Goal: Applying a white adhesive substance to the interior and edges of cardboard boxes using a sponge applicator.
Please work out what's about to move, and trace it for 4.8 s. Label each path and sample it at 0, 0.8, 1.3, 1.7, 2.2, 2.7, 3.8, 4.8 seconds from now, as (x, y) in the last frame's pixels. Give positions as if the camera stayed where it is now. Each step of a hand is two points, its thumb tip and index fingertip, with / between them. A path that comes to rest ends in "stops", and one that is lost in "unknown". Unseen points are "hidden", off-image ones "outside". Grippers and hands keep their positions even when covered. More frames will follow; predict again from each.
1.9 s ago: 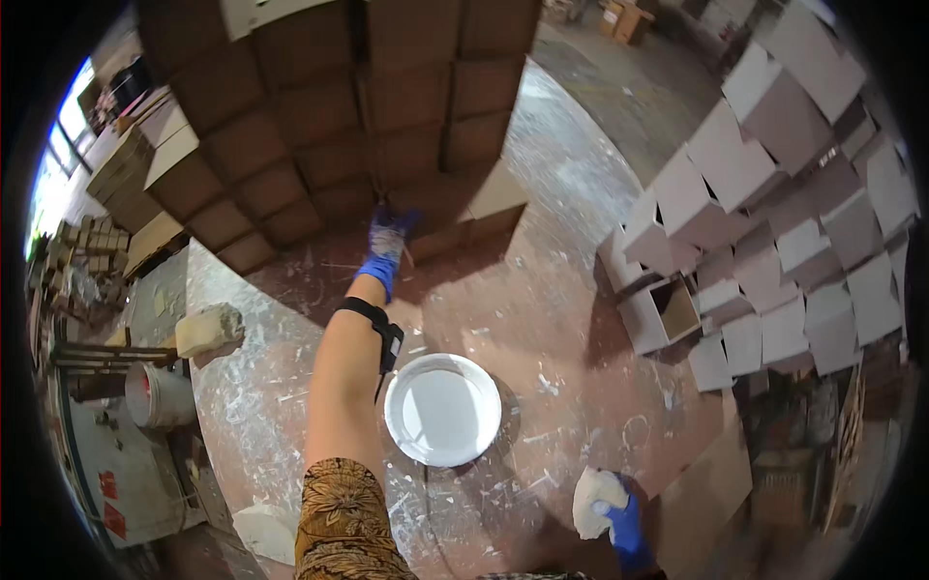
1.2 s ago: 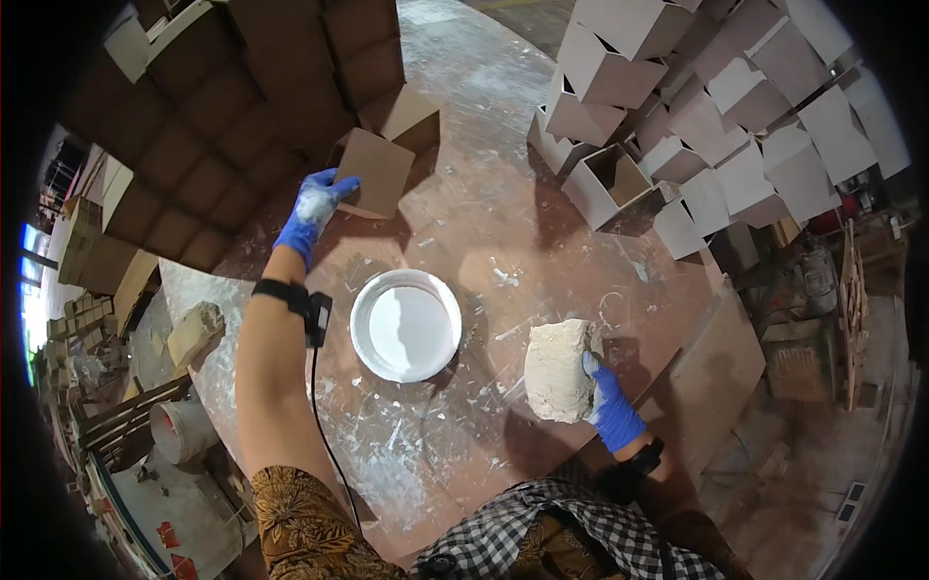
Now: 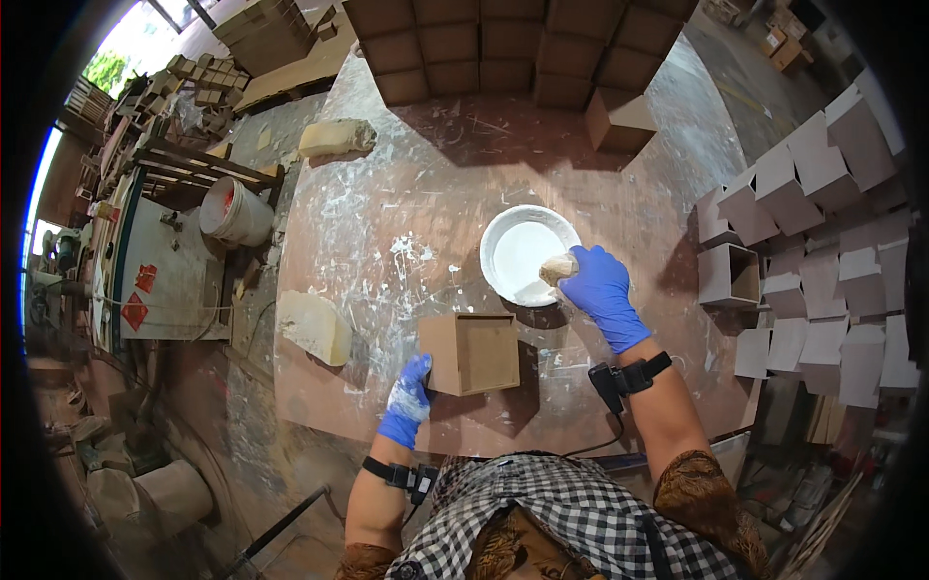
cream sponge applicator: (559, 270) (513, 342) (472, 343) (494, 343) (473, 378) (518, 360) (504, 371) (521, 350)
left hand: (422, 356)/(435, 345) (437, 336)/(447, 332) (431, 335)/(446, 334) (431, 336)/(446, 336) (425, 330)/(446, 331) (428, 330)/(444, 331) (438, 336)/(457, 335) (438, 321)/(458, 328)
right hand: (559, 276)/(570, 260) (510, 332)/(529, 319) (468, 352)/(473, 321) (493, 344)/(505, 316) (482, 391)/(455, 374) (520, 397)/(499, 388) (507, 412)/(493, 402) (528, 400)/(505, 396)

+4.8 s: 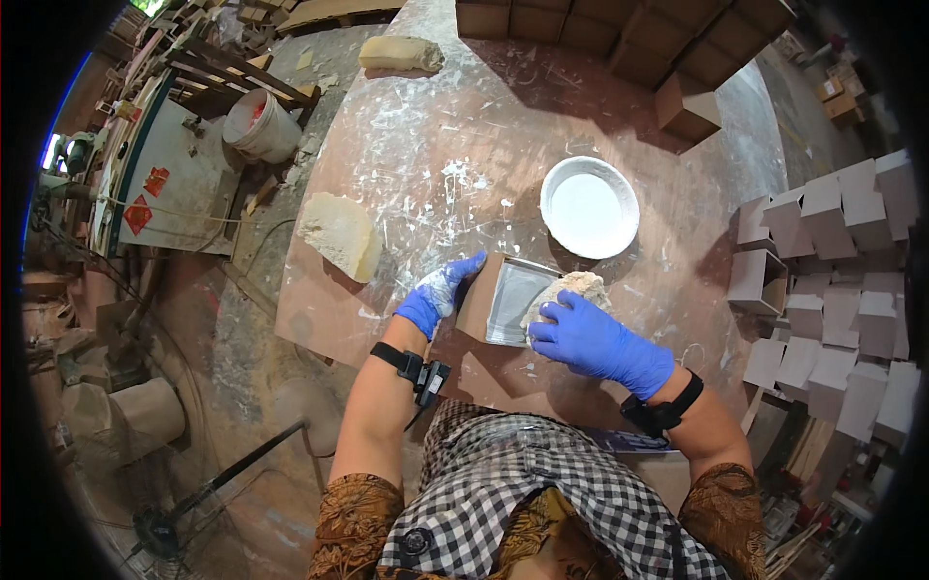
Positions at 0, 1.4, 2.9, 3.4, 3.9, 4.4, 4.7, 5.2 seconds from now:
small open brown cardboard box: (507, 300) (503, 321) (512, 322) (515, 322) (513, 322) (516, 324) stops
cream sponge applicator: (566, 299) (526, 341) (597, 321) (594, 327) (570, 327) (573, 326) (581, 367) (548, 303)
left hand: (481, 253)/(497, 265) (464, 287)/(481, 285) (490, 274)/(500, 276) (495, 277)/(504, 274) (471, 284)/(486, 282) (470, 292)/(484, 285) (470, 295)/(480, 291) (482, 294)/(486, 291)
right hand: (563, 353)/(541, 344) (517, 382)/(505, 373) (571, 354)/(563, 337) (561, 372)/(560, 364) (582, 337)/(572, 315) (575, 320)/(582, 291) (576, 359)/(584, 334) (550, 283)/(561, 274)

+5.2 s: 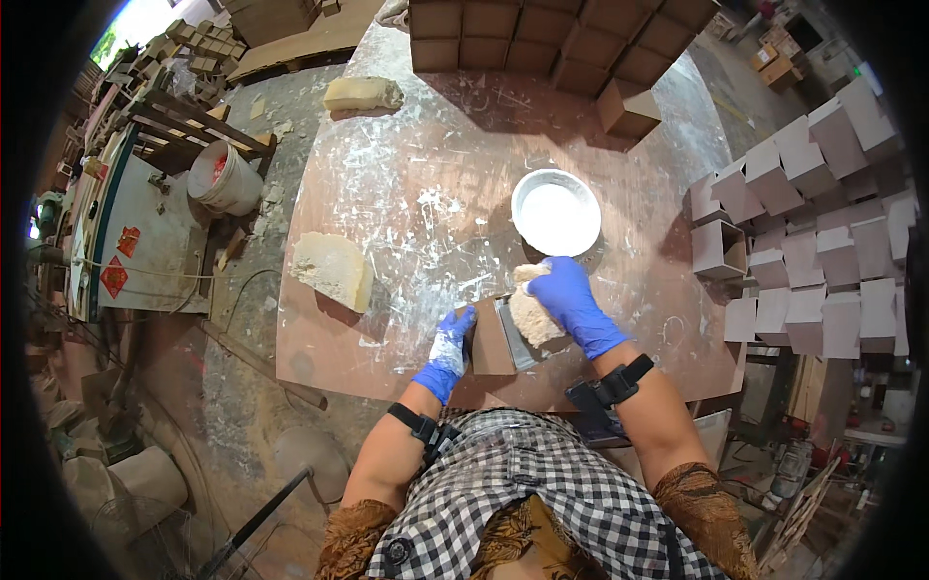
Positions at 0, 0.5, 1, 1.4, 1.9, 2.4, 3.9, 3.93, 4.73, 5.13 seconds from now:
cream sponge applicator: (533, 304) (543, 310) (521, 336) (521, 374) (516, 361) (550, 289) (562, 361) (561, 360) (619, 344) (575, 360)
left hand: (470, 309)/(472, 306) (476, 303)/(480, 304) (472, 301)/(479, 299) (466, 296)/(477, 296) (463, 295)/(474, 293) (459, 293)/(470, 291) (472, 289)/(482, 289) stops
right hand: (531, 286)/(539, 277) (539, 306)/(536, 285) (538, 343)/(520, 326) (527, 390)/(507, 379) (520, 385)/(500, 367) (565, 297)/(555, 277) (545, 353)/(537, 330) (544, 353)/(536, 330) (639, 322)/(619, 311) (568, 357)/(557, 329)

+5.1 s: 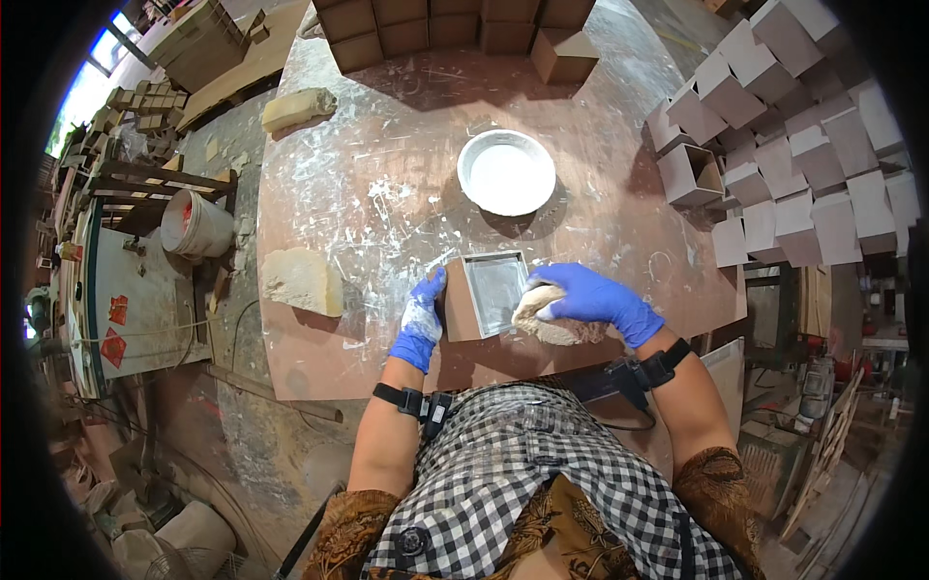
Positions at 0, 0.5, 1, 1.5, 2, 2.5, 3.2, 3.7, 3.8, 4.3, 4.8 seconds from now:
small open brown cardboard box: (486, 296) (487, 297) (480, 286) (486, 275) (496, 276) (495, 286) (492, 286) (496, 288) (496, 289) (496, 272) (492, 269)
cream sponge applicator: (555, 316) (546, 318) (565, 269) (576, 277) (539, 278) (534, 247) (530, 275) (501, 243) (505, 243) (510, 274) (508, 273)
left hand: (439, 270)/(451, 265) (447, 269)/(456, 265) (433, 258)/(440, 257) (466, 260)/(476, 245) (519, 307)/(524, 267) (501, 314)/(508, 287) (505, 316)/(516, 288) (513, 321)/(522, 286) stops
right hand: (546, 315)/(530, 288) (530, 313)/(522, 286) (576, 243)/(546, 240) (588, 252)/(572, 242) (540, 289)/(539, 260) (545, 255)/(539, 238) (525, 287)/(513, 276) (508, 261)/(498, 247) (511, 261)/(500, 246) (502, 301)/(487, 287) (496, 302)/(478, 290)

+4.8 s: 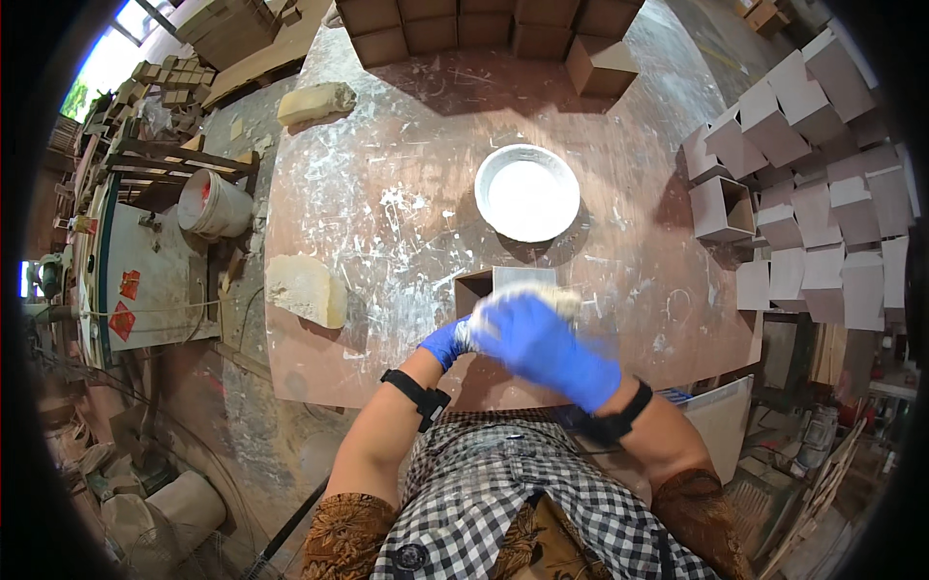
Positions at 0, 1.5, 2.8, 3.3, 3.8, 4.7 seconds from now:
small open brown cardboard box: (504, 291) (510, 300) (514, 306) (531, 305) (507, 306) (499, 315)
cream sponge applicator: (517, 307) (514, 352) (545, 293) (564, 274) (596, 353) (553, 275)
left hand: (519, 342)/(534, 314) (520, 328)/(537, 312) (543, 339)/(558, 318) (542, 329)/(549, 305) (521, 298)/(530, 288) (522, 344)/(513, 314)
right hand: (500, 336)/(483, 323) (533, 369)/(506, 348) (554, 314)/(532, 291) (570, 295)/(546, 266) (600, 370)/(594, 340) (563, 289)/(558, 256)

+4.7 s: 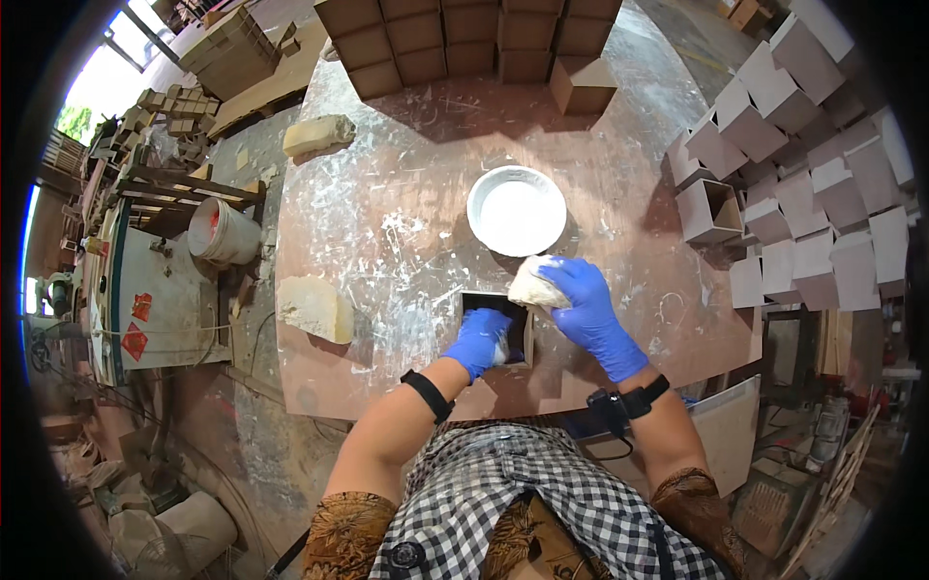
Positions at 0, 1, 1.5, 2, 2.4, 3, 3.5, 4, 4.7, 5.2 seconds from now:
small open brown cardboard box: (495, 328) (493, 328) (492, 309) (489, 315) (487, 319) (491, 322) (486, 317) (491, 311) stops
cream sponge applicator: (539, 284) (540, 385) (573, 314) (518, 274) (522, 306) (508, 280) (500, 324) (498, 346) (499, 250) (515, 361)
left hand: (518, 354)/(509, 326) (514, 354)/(506, 328) (510, 330)/(511, 310) (493, 307)/(508, 308) (502, 321)/(512, 315) (501, 331)/(511, 317) (500, 317)/(516, 313) (491, 313)/(511, 306) (495, 301)/(515, 299) (490, 300)/(510, 297)
right hand: (549, 297)/(542, 267) (559, 390)/(537, 373) (573, 332)/(573, 304) (534, 286)/(516, 267) (537, 310)/(519, 293) (520, 300)/(505, 284) (512, 326)/(497, 312) (507, 349)/(486, 339) (508, 259)/(496, 230) (532, 361)/(509, 349)

